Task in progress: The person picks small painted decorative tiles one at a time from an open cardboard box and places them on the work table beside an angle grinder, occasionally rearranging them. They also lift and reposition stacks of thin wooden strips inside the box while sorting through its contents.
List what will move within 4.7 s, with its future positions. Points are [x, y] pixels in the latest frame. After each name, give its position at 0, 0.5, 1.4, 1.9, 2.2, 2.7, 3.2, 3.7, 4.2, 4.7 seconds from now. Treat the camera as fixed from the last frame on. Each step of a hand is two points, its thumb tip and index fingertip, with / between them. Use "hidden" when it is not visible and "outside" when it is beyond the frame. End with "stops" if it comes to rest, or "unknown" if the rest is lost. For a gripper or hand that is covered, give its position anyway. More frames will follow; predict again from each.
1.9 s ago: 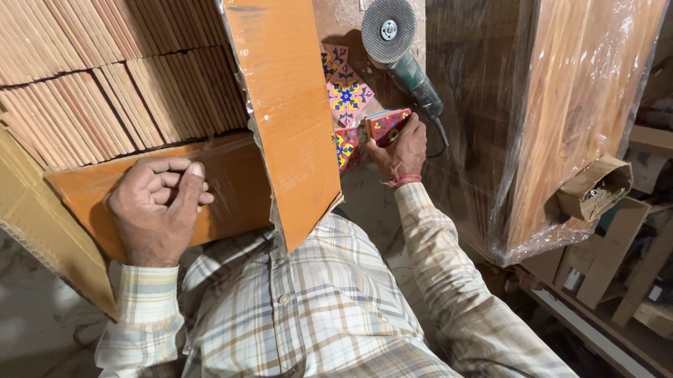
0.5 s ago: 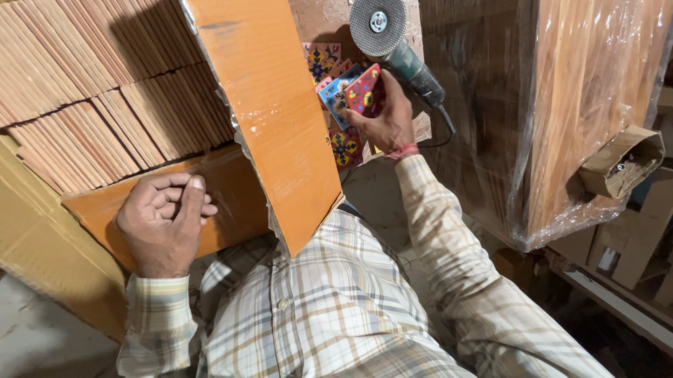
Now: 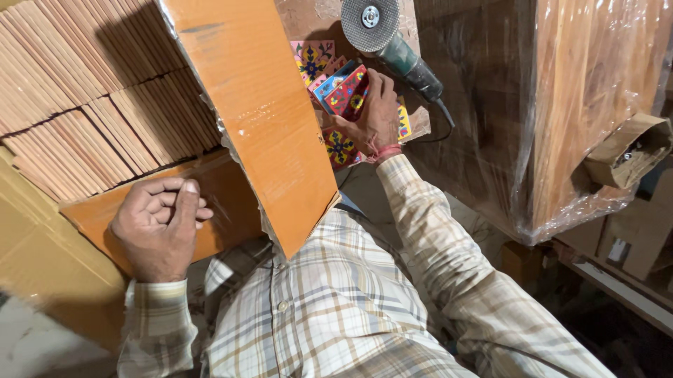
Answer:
red floral tile stack: [350, 94] [351, 143] [344, 139] stops
blue tile with white flower: [330, 88] [343, 96] [343, 96] [335, 91] [340, 88] [353, 133] [347, 146] [345, 145] [383, 128] [333, 84]
pink tile with red petals: [320, 82] [318, 84] [318, 84] [316, 86] [324, 80] [344, 117] [335, 133] [333, 132] [381, 109] [353, 105]
right hand: [330, 120]/[370, 66] [316, 162]/[365, 136] [354, 142]/[385, 124] [320, 115]/[359, 63] [326, 113]/[360, 60] [335, 154]/[372, 115] [328, 163]/[369, 128] [326, 162]/[367, 126] [363, 138]/[401, 111] [309, 106]/[349, 60]

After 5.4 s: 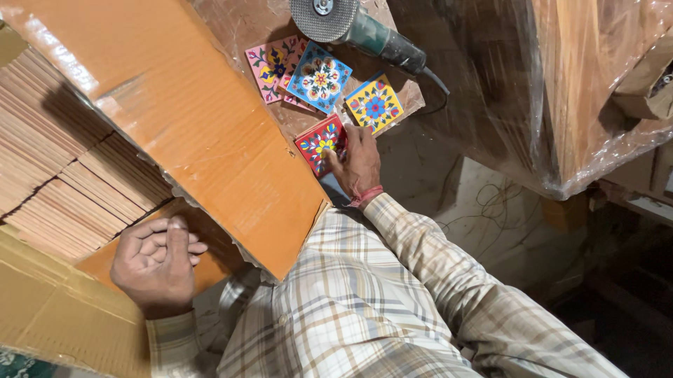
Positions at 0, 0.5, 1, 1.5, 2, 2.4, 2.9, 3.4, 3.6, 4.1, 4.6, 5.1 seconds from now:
red floral tile stack: [323, 146] [324, 146] [325, 155] [319, 151] [334, 147] [335, 139] [321, 143] stops
yellow floral tile: [374, 106] [374, 106] [374, 106] [374, 106] [374, 106] [374, 106] [374, 106] [374, 106] [374, 106] [374, 106] [375, 101] [361, 125]
right hand: [328, 151]/[344, 127] [316, 157]/[348, 135] [329, 175]/[336, 156] [333, 161]/[328, 142] [348, 158]/[344, 142] [340, 152]/[342, 132] [330, 142]/[324, 119] [335, 147]/[341, 121] [330, 148]/[342, 125] [337, 142]/[346, 123] [365, 123]/[403, 77] [354, 157]/[378, 108]

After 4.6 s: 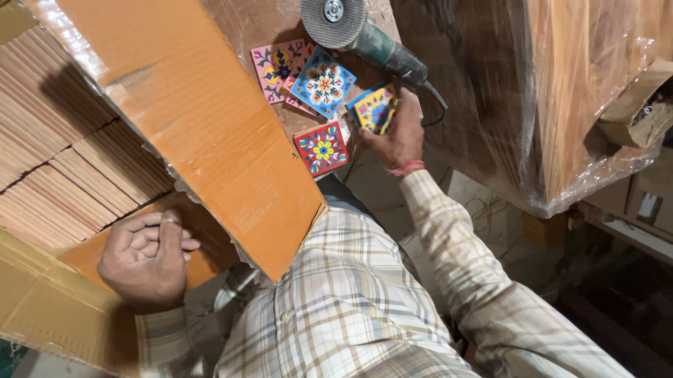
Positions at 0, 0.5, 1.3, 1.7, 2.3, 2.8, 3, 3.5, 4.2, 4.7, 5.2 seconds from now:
yellow floral tile: [376, 110] [362, 133] [352, 126] [361, 102] [220, 246] [332, 110] [393, 51] [315, 67] [232, 158] [215, 225] [143, 235]
left hand: [171, 214]/[164, 218] [172, 213]/[166, 218] [174, 215]/[170, 217] [179, 219]/[181, 219] [57, 165]/outside [62, 142]/outside [72, 124]/[29, 128] [85, 114]/[77, 121] [34, 155]/outside [4, 157]/outside outside
right hand: [363, 130]/[403, 88] [350, 163]/[377, 117] [335, 149]/[371, 111] [342, 130]/[370, 86] [222, 315]/[191, 203] [323, 153]/[321, 70] [379, 84]/[382, 3] [304, 110]/[295, 17] [236, 208]/[181, 127] [236, 251]/[166, 207] [171, 249]/[142, 218]

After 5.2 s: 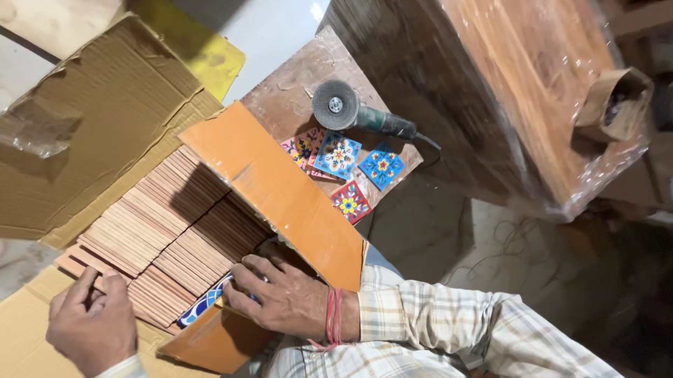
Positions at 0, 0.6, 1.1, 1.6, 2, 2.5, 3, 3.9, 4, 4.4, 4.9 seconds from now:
blue tile with white flower: [338, 155] [338, 155] [338, 155] [338, 155] [338, 155] [338, 155] [338, 155] [382, 164] [390, 160] stops
yellow floral tile: [226, 299] [232, 298] [257, 295] [248, 313] [235, 288] stops
pink tile with yellow flowers: [89, 262] [82, 262] [98, 254] [52, 282] [332, 191] [367, 165] [295, 160] [311, 175] [325, 181] [351, 160] [332, 155]
left hand: [109, 279]/[96, 273] [101, 277]/[91, 274] [109, 263]/[103, 268] [51, 305]/[48, 317] [348, 257]/[345, 246] [324, 228]/[313, 195] [300, 188]/[289, 183] [305, 198]/[300, 192] [314, 200]/[310, 191] [317, 212]/[303, 189] [310, 210]/[304, 188]
right hand: [251, 305]/[228, 283] [257, 308]/[231, 277] [271, 299]/[238, 271] [238, 344]/[218, 301] [361, 198]/[343, 180] [378, 162]/[372, 154] [349, 162]/[357, 140] [375, 179]/[393, 151] [362, 180]/[374, 159] [361, 159]/[363, 146] [332, 163]/[349, 128]

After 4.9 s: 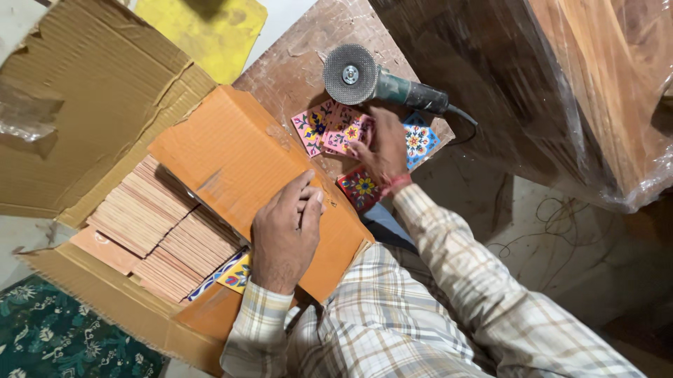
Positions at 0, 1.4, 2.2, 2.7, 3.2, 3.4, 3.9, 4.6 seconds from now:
pink tile with yellow flowers: [348, 132] [319, 129] [317, 127] [320, 129] [335, 129] stops
right hand: [348, 141]/[368, 101] [313, 126]/[335, 121] [327, 143]/[331, 129] [334, 138]/[329, 120] [339, 137]/[335, 118] [342, 138]/[336, 122] [349, 167]/[339, 119] [349, 149]/[348, 132]

